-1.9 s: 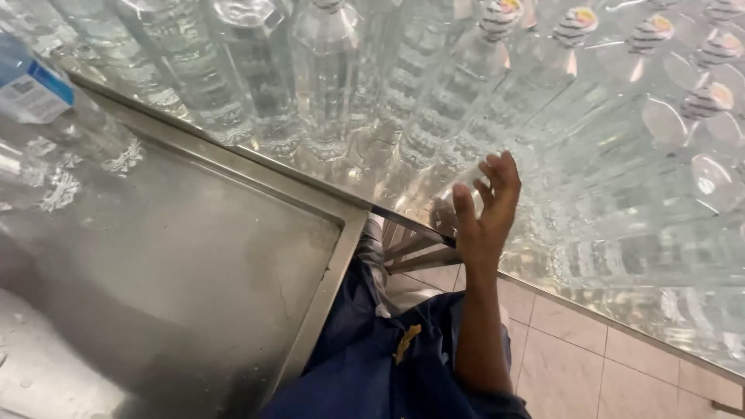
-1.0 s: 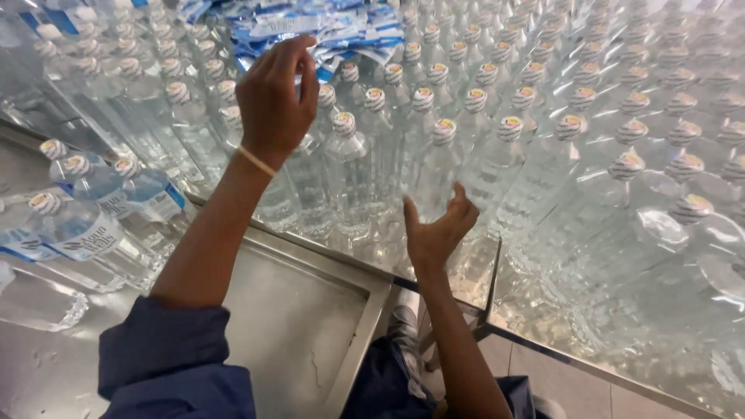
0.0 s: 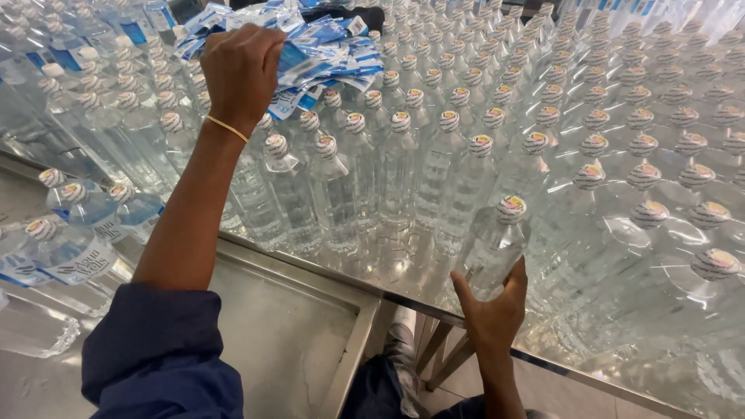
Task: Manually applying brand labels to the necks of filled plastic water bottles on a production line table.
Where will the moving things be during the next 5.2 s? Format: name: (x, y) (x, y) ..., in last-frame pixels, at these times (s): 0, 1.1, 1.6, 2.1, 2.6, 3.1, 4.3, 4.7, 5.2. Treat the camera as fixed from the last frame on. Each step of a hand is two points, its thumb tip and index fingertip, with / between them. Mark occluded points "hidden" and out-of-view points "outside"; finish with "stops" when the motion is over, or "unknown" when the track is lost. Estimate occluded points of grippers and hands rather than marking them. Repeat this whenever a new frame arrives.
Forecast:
clear capped water bottle: (489, 258) (496, 241) stops
blue and white label sleeve: (287, 58) (464, 277) (504, 279) (527, 268) (523, 261) (515, 280) (608, 272) (546, 174) (489, 204)
left hand: (280, 35)/(285, 37) (467, 245)/(474, 265) (501, 265)/(472, 268) (514, 254)/(489, 268) (500, 244)/(498, 243) (483, 276)/(473, 278) (493, 260)/(506, 245) (446, 189)/(454, 186) (481, 209)/(492, 177)
right hand: (455, 276)/(519, 249) (471, 287)/(472, 280) (517, 280)/(508, 292) (551, 284)/(516, 297) (520, 272)/(524, 279) (555, 281)/(534, 279) (673, 300)/(655, 276) (557, 177)/(567, 201) (497, 190)/(497, 184)

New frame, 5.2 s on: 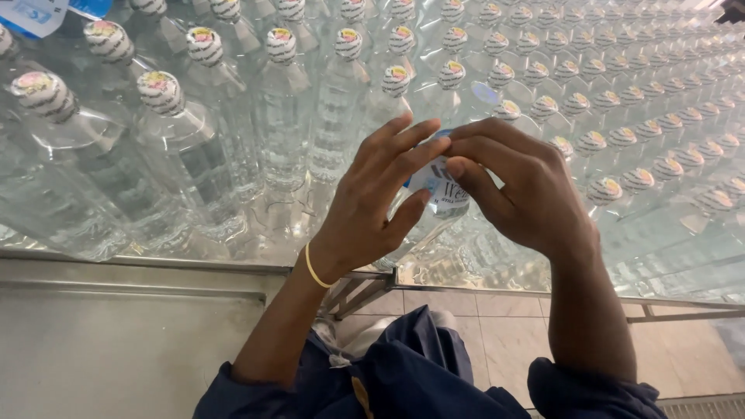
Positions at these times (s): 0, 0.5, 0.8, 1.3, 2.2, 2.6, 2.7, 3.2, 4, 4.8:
blue and white label sleeve: (440, 180) (455, 190) (454, 187) (455, 191) (423, 193) (425, 188) (425, 188) (447, 191) (455, 195) (443, 200)
left hand: (427, 186)/(441, 145) (427, 203)/(450, 191) (451, 207)/(455, 181) (439, 209)/(441, 154) (402, 216)/(403, 155) (405, 213)/(401, 159) (408, 213)/(408, 163) (413, 214)/(415, 130) (425, 202)/(427, 185) (419, 215)/(423, 161)
right hand: (454, 165)/(444, 152) (485, 207)/(483, 191) (484, 205)/(476, 184) (470, 204)/(486, 152) (432, 230)/(470, 153) (438, 222)/(472, 151) (439, 223)/(473, 151) (470, 212)/(485, 173) (466, 221)/(486, 191) (441, 237)/(487, 190)

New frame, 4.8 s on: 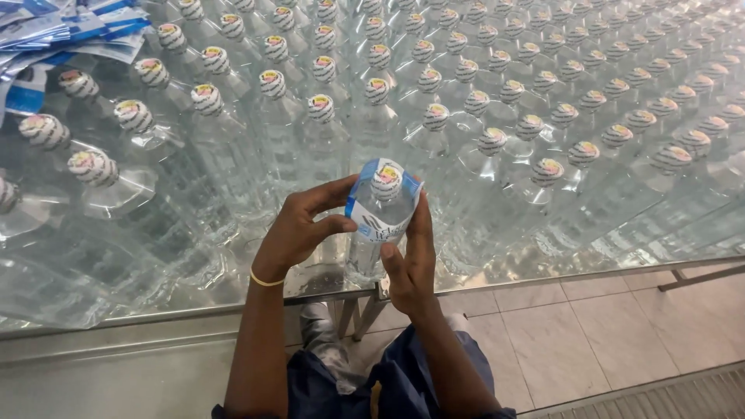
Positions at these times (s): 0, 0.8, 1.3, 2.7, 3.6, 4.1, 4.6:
clear capped water bottle: (377, 226) (377, 226) (377, 226) (384, 213) (390, 221) (395, 240) (377, 233)
blue and white label sleeve: (382, 209) (384, 208) (385, 209) (383, 196) (391, 209) (392, 222) (372, 217)
left hand: (360, 228)/(360, 175) (353, 217)/(371, 176) (354, 222)/(373, 183) (368, 237)/(320, 144) (374, 241)/(325, 152) (332, 236)/(335, 153) (357, 239)/(354, 175)
right hand: (385, 246)/(424, 191) (399, 237)/(424, 183) (398, 240)/(419, 188) (440, 226)/(437, 137) (431, 225)/(449, 153) (432, 246)/(448, 166) (407, 240)/(413, 190)

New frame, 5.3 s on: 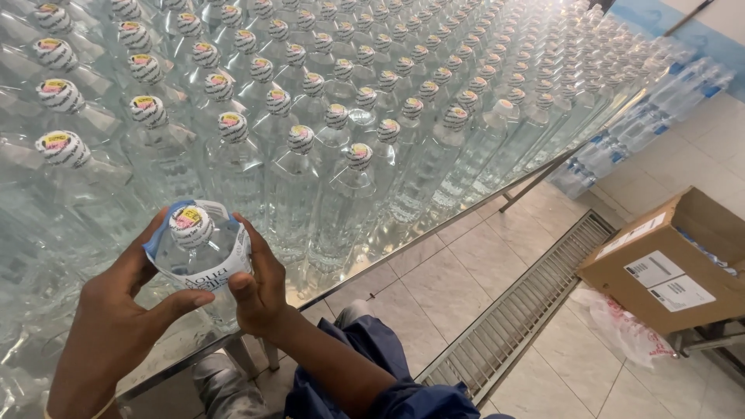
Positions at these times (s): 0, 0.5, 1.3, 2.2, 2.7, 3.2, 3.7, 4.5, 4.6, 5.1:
blue and white label sleeve: (200, 256) (212, 252) (215, 263) (217, 264) (218, 264) (219, 265) (214, 267) stops
left hand: (208, 295)/(163, 212) (220, 292)/(177, 215) (214, 302)/(173, 220) (211, 302)/(176, 223) (213, 304)/(180, 222) (211, 306)/(180, 226) (209, 308)/(174, 222) (213, 310)/(179, 228) stops

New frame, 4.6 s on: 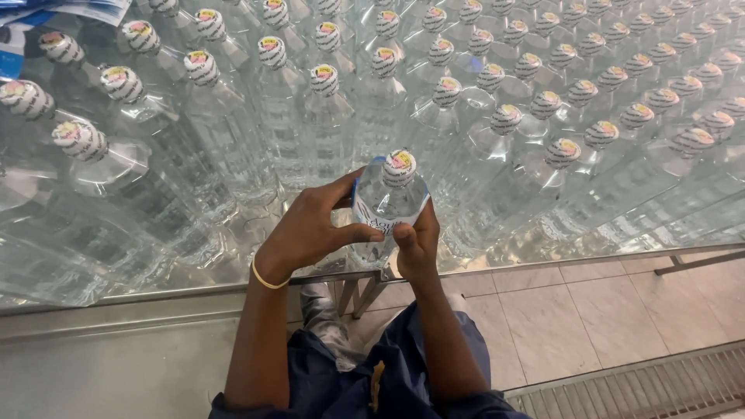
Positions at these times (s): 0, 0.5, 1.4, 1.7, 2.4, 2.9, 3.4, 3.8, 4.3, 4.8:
clear capped water bottle: (388, 212) (381, 213) (375, 212) (379, 211) (370, 217) (373, 212) (386, 217) (392, 217) (381, 214) (371, 214)
blue and white label sleeve: (389, 212) (387, 212) (387, 210) (390, 210) (386, 213) (390, 211) (376, 224) stops
left hand: (389, 243)/(374, 165) (386, 240)/(373, 165) (386, 238)/(374, 165) (388, 235)/(374, 164) (385, 237)/(369, 172) (386, 237)/(371, 170) (376, 238)/(363, 187) (377, 237)/(363, 192) (355, 218)/(350, 163) (366, 225)/(363, 165)
right hand: (404, 227)/(401, 177) (403, 228)/(402, 180) (404, 226)/(407, 177) (407, 225)/(410, 176) (406, 225)/(407, 178) (408, 228)/(409, 183) (394, 236)/(399, 187) (395, 236)/(399, 190) (401, 239)/(416, 189) (373, 238)/(422, 188)

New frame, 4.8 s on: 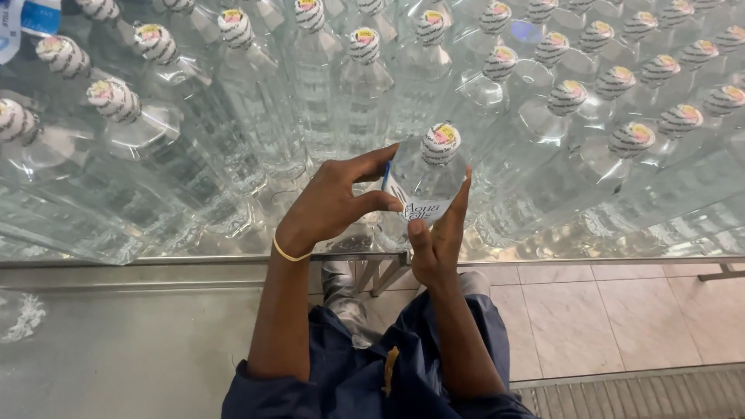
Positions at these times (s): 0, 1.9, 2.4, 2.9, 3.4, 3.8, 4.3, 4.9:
clear capped water bottle: (421, 196) (66, 381) outside outside outside stops
blue and white label sleeve: (419, 205) (133, 286) outside hidden hidden hidden hidden hidden
clear capped water bottle: (361, 111) (361, 111) (361, 111) (361, 111) (361, 111) (366, 100) (404, 157) (393, 155)
left hand: (407, 206)/(407, 142) (164, 278)/(74, 241) outside unknown
right hand: (412, 221)/(467, 170) (416, 213)/(442, 191) unknown

